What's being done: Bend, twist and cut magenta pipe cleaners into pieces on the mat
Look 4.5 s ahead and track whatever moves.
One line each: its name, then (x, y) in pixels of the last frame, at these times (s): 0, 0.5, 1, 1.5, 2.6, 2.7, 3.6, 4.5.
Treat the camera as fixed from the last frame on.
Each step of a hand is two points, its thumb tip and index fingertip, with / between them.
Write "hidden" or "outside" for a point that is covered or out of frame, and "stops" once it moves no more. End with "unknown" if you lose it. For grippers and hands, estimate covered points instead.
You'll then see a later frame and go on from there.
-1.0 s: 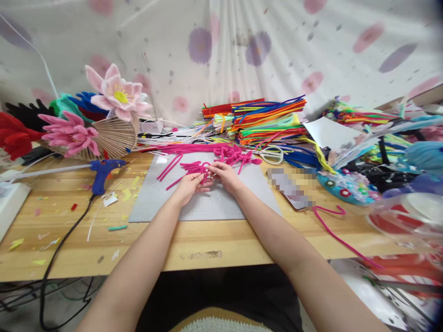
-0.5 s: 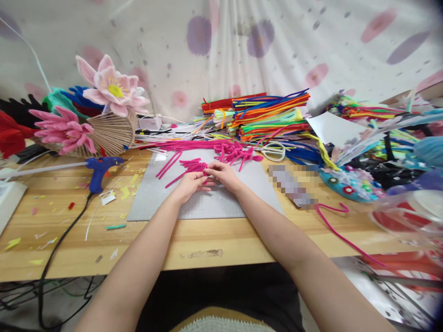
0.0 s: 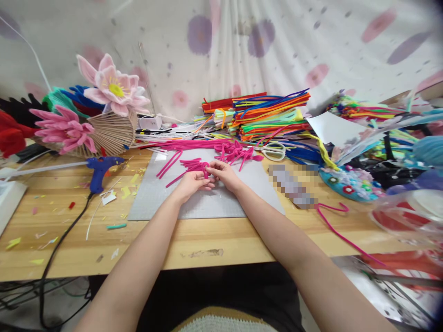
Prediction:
magenta pipe cleaner: (206, 171) (210, 170) (211, 171) (214, 174) hidden hidden (218, 183) (218, 183)
magenta pipe cleaner: (176, 179) (176, 179) (176, 179) (176, 179) (195, 169) (198, 164) (205, 166) (212, 171)
left hand: (213, 181)/(213, 178) (214, 184)/(217, 178) (216, 183)/(218, 178) (219, 186)/(220, 184) (187, 170)/(190, 171) (190, 168)/(192, 168) (207, 176)/(208, 175) (215, 184)/(215, 184)

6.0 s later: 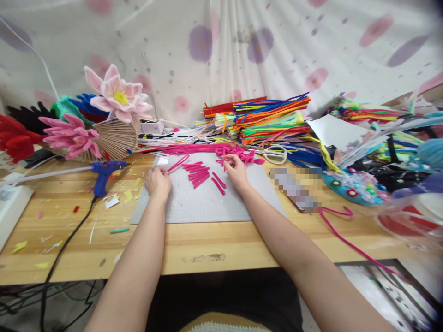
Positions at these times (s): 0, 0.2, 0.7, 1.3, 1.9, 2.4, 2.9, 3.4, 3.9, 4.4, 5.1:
magenta pipe cleaner: (175, 165) (173, 165) (203, 168) (206, 162) (205, 171) (210, 174) (213, 178) (215, 177) (216, 178) (224, 185) (224, 185)
magenta pipe cleaner: (178, 165) (178, 165) (178, 165) (178, 165) (178, 165) (178, 165) (178, 165) (178, 165) (178, 165) (177, 167) (203, 165)
left hand: (166, 173)/(166, 172) (163, 173)/(164, 169) (192, 170)/(197, 168) (204, 171)/(204, 174) (211, 181)/(211, 181) (214, 186)/(214, 187) (217, 190)/(217, 190) (217, 189)/(216, 188) (221, 189)/(221, 189) (169, 174)/(168, 172) (192, 168)/(194, 167)
right hand: (224, 162)/(224, 158) (224, 163)/(222, 160) (213, 167)/(210, 165) (211, 166)/(210, 169) (204, 173)/(210, 175) (212, 166)/(206, 171) (214, 168)/(207, 173) (214, 166)/(212, 171) (212, 166)/(215, 169) (219, 171)/(216, 165) (210, 165)/(210, 168)

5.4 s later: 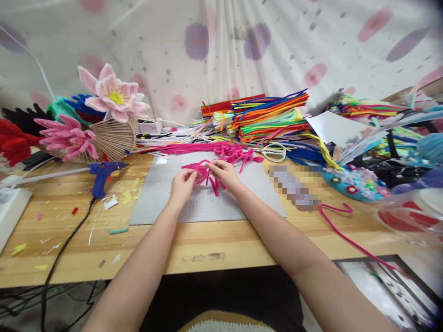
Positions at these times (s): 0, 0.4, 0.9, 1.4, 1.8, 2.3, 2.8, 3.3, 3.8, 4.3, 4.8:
magenta pipe cleaner: (204, 163) (207, 167) (207, 165) (208, 169) (209, 172) (210, 173) (213, 172) (214, 174) (218, 178) stops
left hand: (198, 171)/(198, 173) (205, 179)/(206, 179) (205, 176)/(205, 177) (208, 177)/(206, 185) (213, 178)/(210, 184) (214, 182)/(211, 185) (217, 181)/(214, 185) (221, 182)/(216, 187) (190, 177)/(187, 176) (186, 174)/(186, 177) (160, 168)/(155, 162)
right hand: (207, 164)/(206, 169) (209, 163)/(208, 167) (209, 163)/(208, 167) (212, 162)/(212, 164) (211, 161)/(207, 166) (211, 161)/(209, 166) (211, 161)/(211, 163) (214, 161)/(211, 163) (215, 166)/(213, 168) (215, 167)/(211, 166) (218, 165)/(215, 163)

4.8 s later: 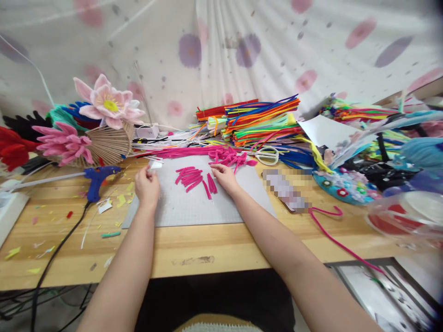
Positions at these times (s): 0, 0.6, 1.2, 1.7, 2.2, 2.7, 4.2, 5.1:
magenta pipe cleaner: (207, 190) (203, 190) (194, 185) (195, 198) stops
magenta pipe cleaner: (210, 184) (202, 183) (193, 181) (194, 188) stops
magenta pipe cleaner: (214, 186) (208, 185) (204, 180) (206, 183) hidden hidden (202, 184) (200, 176)
magenta pipe cleaner: (212, 182) (206, 183) (206, 177) (205, 170) (194, 176) (192, 176) (188, 186) (187, 187)
pile of short magenta pipe cleaner pieces: (190, 177) (178, 169) (175, 169) stops
left hand: (154, 172)/(150, 166) (175, 179)/(181, 174) (182, 181)/(187, 172) (167, 177)/(167, 171) (197, 175)/(193, 177) (193, 174)/(190, 172) stops
right hand: (212, 170)/(209, 167) (208, 174)/(204, 167) (204, 180)/(198, 173) (208, 176)/(202, 168) (197, 180)/(192, 169) (196, 179)/(197, 172) (206, 177)/(203, 166) (200, 178)/(201, 177)

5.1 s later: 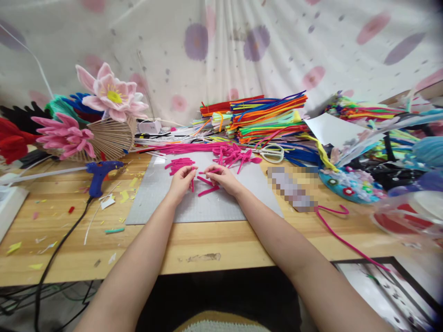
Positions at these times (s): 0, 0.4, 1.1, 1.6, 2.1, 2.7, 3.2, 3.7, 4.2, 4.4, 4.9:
magenta pipe cleaner: (192, 184) (196, 192) (194, 190) (194, 185) (196, 182) (196, 176) (195, 176) (205, 181) (200, 178) (204, 182) (204, 179)
left hand: (199, 171)/(198, 168) (208, 177)/(207, 181) (204, 173)/(207, 175) (199, 167)/(196, 173) (198, 173)/(196, 167) (201, 175)/(188, 153) (200, 175)/(184, 150) (206, 180)/(194, 155) (202, 176)/(191, 153) (206, 179)/(204, 161) (206, 178)/(205, 180)
right hand: (206, 174)/(206, 173) (208, 171)/(214, 163) (200, 179)/(205, 166) (197, 176)/(202, 176) (203, 172)/(208, 173) (212, 178)/(216, 180) (212, 178)/(215, 179) (205, 177)/(208, 179) (212, 178)/(215, 180) (210, 178)/(212, 180) (201, 173)/(202, 171)

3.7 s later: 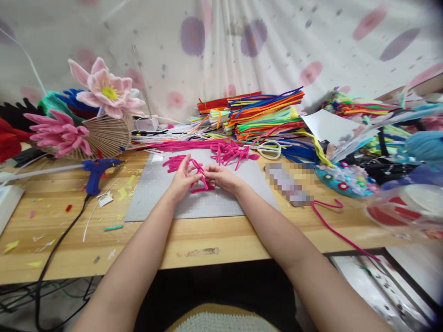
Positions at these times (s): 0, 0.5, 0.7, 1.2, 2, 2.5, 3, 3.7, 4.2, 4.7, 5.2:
magenta pipe cleaner: (199, 169) (203, 171) (203, 171) (196, 168) (208, 166) (211, 166) (209, 168) (208, 162) (207, 162) (208, 163) (208, 167)
left hand: (204, 176)/(192, 152) (200, 172)/(189, 150) (204, 176)/(202, 158) (204, 175)/(203, 177) (207, 176)/(210, 178) (208, 173)/(210, 181) (207, 171)/(215, 177) (209, 175)/(205, 174) stops
right hand: (203, 173)/(206, 175) (210, 175)/(213, 176) (208, 175)/(210, 177) (199, 170)/(200, 168) (211, 155)/(208, 156) (211, 157)/(212, 160) (212, 155)/(211, 158) (205, 162)/(206, 162) (204, 164)/(206, 166) (204, 166)/(204, 167) (206, 164)/(209, 165)

